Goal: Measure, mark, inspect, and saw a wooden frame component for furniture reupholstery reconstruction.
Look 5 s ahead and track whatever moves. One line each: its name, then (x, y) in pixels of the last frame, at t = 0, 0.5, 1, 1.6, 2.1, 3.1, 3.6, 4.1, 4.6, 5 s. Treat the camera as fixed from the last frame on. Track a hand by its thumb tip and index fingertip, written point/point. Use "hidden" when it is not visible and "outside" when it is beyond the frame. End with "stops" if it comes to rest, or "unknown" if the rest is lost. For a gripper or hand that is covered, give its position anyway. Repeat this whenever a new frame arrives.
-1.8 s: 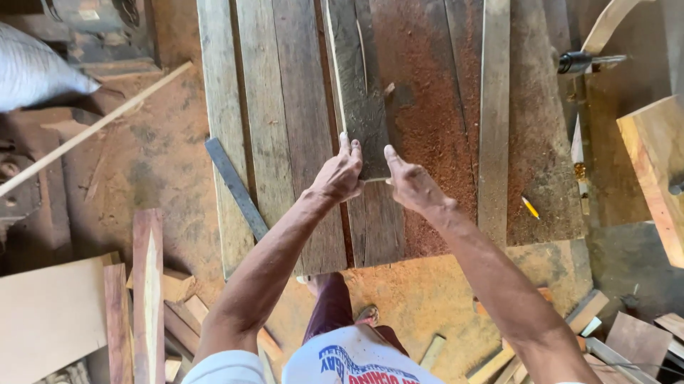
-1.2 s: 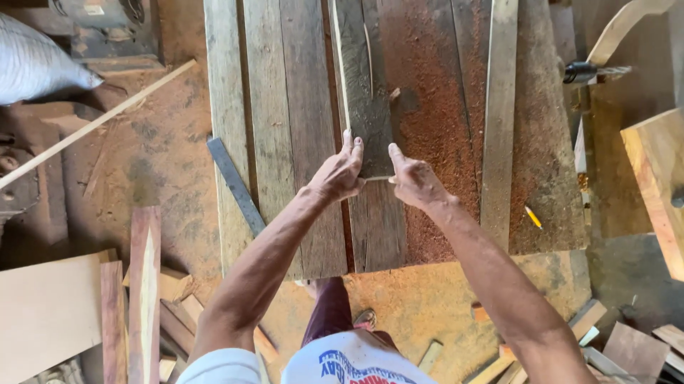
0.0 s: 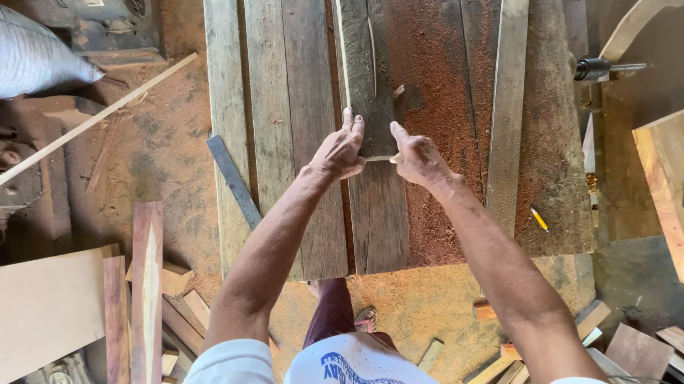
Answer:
dark weathered wood piece: (367, 66) (361, 70) (364, 68) (366, 65) (364, 63) (329, 15) (252, 82) (341, 125) stops
orange sawn wood block: hidden hidden hidden hidden hidden (412, 40) (428, 166) (426, 227) (440, 228) (426, 223)
left hand: (349, 157)/(353, 113) (349, 153)/(352, 110) (349, 147)/(353, 104) (353, 142)/(358, 99) (357, 134)/(358, 94) (308, 84)/(301, 56) (245, 146)/(244, 153) (393, 289)/(389, 277) (426, 323)/(411, 290) (405, 290)/(403, 278)
right hand: (397, 154)/(397, 120) (399, 150)/(397, 117) (403, 144)/(397, 112) (404, 136)/(401, 109) (405, 133)/(402, 102) (431, 90)/(453, 77) (432, 237)/(424, 243) (409, 308)/(397, 296) (404, 305)/(388, 300) (407, 307)/(395, 302)

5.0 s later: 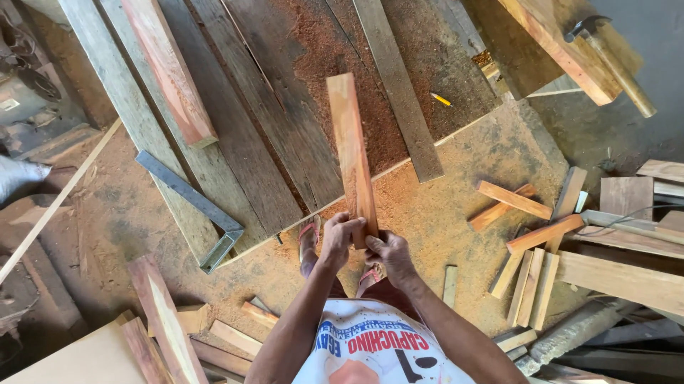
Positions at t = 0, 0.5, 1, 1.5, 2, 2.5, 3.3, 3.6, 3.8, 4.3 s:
dark weathered wood piece: (169, 62) (169, 62) (169, 62) (169, 62) (169, 62) (169, 62) (169, 62) (169, 62) (169, 62) (197, 100)
orange sawn wood block: (352, 158) (361, 172) (361, 155) (331, 168) (324, 167) (326, 162) (415, 116) (460, 83) (479, 91) (485, 77)
left hand: (363, 222)/(361, 215) (367, 221)/(366, 220) (384, 218)/(380, 213) (338, 209)/(363, 209) (316, 197)/(355, 200) (349, 212)/(350, 203) (259, 195)/(241, 180) (213, 194)/(205, 195) (220, 170)/(199, 181) (246, 165)/(228, 165)
right hand: (371, 235)/(363, 237) (384, 243)/(378, 249) (377, 257)/(395, 244) (394, 241)/(394, 235) (373, 240)/(371, 232) (364, 242)/(366, 227) (457, 156)/(470, 148) (483, 107)/(490, 124) (497, 111)/(505, 125) (493, 133)/(498, 127)

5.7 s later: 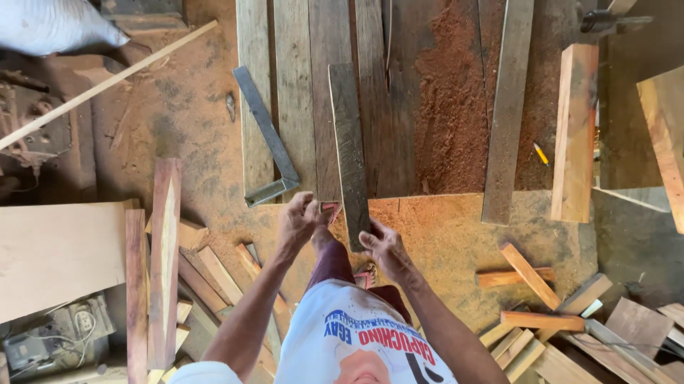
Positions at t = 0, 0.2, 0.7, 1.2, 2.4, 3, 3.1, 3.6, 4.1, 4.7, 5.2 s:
dark weathered wood piece: (349, 156) (351, 143) (346, 128) (374, 125) (348, 86) stops
long grey straightedge board: (509, 101) (509, 101) (509, 101) (509, 101) (474, 103) (317, 116) (317, 117) (315, 118) (318, 125) stops
metal try square: (268, 130) (268, 130) (256, 107) (259, 89) stops
left hand: (314, 198)/(313, 194) (306, 189)/(306, 186) (271, 133)/(256, 124) (302, 142)/(310, 103) (316, 88)/(299, 91) (322, 99)/(288, 68) (321, 100)/(290, 68) (322, 100)/(294, 66) (326, 122)/(290, 64) stops
right hand: (365, 229)/(358, 215) (372, 211)/(357, 207) (371, 218)/(369, 204) (361, 221)/(364, 200) (464, 243)/(461, 250) (368, 256)/(364, 257) (368, 256)/(365, 257) (366, 253)/(359, 251) (361, 252)/(361, 259) stops

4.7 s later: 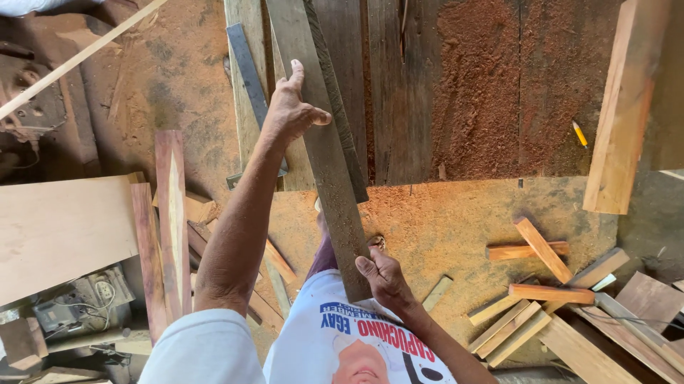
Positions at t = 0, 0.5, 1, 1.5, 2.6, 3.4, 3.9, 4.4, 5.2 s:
long grey straightedge board: (320, 128) (320, 129) (317, 120) (317, 118) (327, 115) (332, 121) (329, 127) (327, 123) (541, 65)
yellow pencil: (579, 133) (579, 133) (579, 133) (579, 133) (577, 131) outside (344, 101) (380, 238) (541, 160)
left hand: (330, 121)/(291, 58) (329, 121)/(289, 58) (330, 120)/(289, 57) (331, 119)/(291, 56) (340, 122)/(302, 65) (338, 126)/(307, 69) (336, 123)/(304, 65) (334, 114)/(298, 59) (311, 129)/(319, 129)
right hand: (360, 258)/(360, 263) (361, 256)/(364, 264) (360, 255)/(365, 265) (361, 253)/(365, 261) (566, 140)/(575, 143) (331, 3)/(331, 7) (341, 40)/(337, 48) (391, 242)/(390, 255) (544, 162)/(542, 174)

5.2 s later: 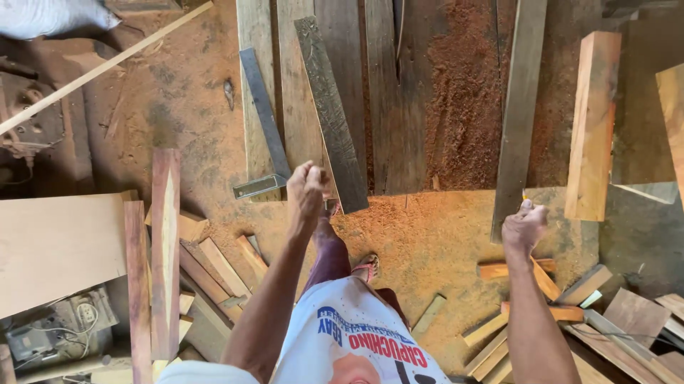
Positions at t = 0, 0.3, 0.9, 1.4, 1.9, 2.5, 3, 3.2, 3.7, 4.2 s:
dark weathered wood piece: (331, 114) (331, 114) (394, 165) (402, 156) (402, 150) (401, 147) (399, 145) (400, 145) (402, 142) (403, 138)
yellow pencil: (526, 198) (556, 168) (601, 164) stops
left hand: (312, 167)/(319, 166) (345, 165)/(320, 156) (400, 198)/(366, 162) (406, 173)/(371, 131) (406, 168)/(371, 126) (405, 166)/(369, 123) (404, 164)/(367, 120) (405, 163)/(369, 119) (405, 162)/(371, 116) (407, 158)/(372, 113)
right hand: (528, 198)/(526, 209) (560, 175)/(565, 182) (366, 262)/(406, 223) (377, 245)/(404, 214) (377, 237)/(403, 208) (377, 233)/(402, 206) (378, 234)/(401, 206) (379, 233)/(402, 205) stops

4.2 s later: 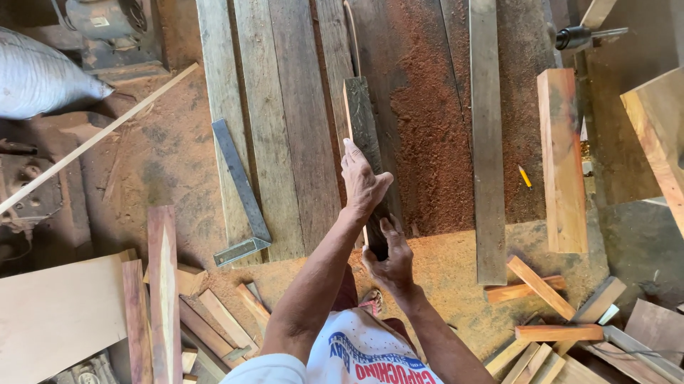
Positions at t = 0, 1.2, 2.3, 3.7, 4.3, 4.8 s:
dark weathered wood piece: (367, 160) (367, 151) (370, 140) (366, 131) (368, 126) (371, 117)
left hand: (384, 176)/(344, 140) (386, 168)/(344, 131) (393, 183)/(354, 147) (391, 171)/(350, 140) (392, 167)/(351, 134) (361, 203)/(369, 167)
right hand: (367, 247)/(387, 217) (372, 236)/(390, 209) (367, 218)/(395, 197) (368, 208)/(393, 185) (366, 203)/(391, 181) (370, 195)/(395, 172)

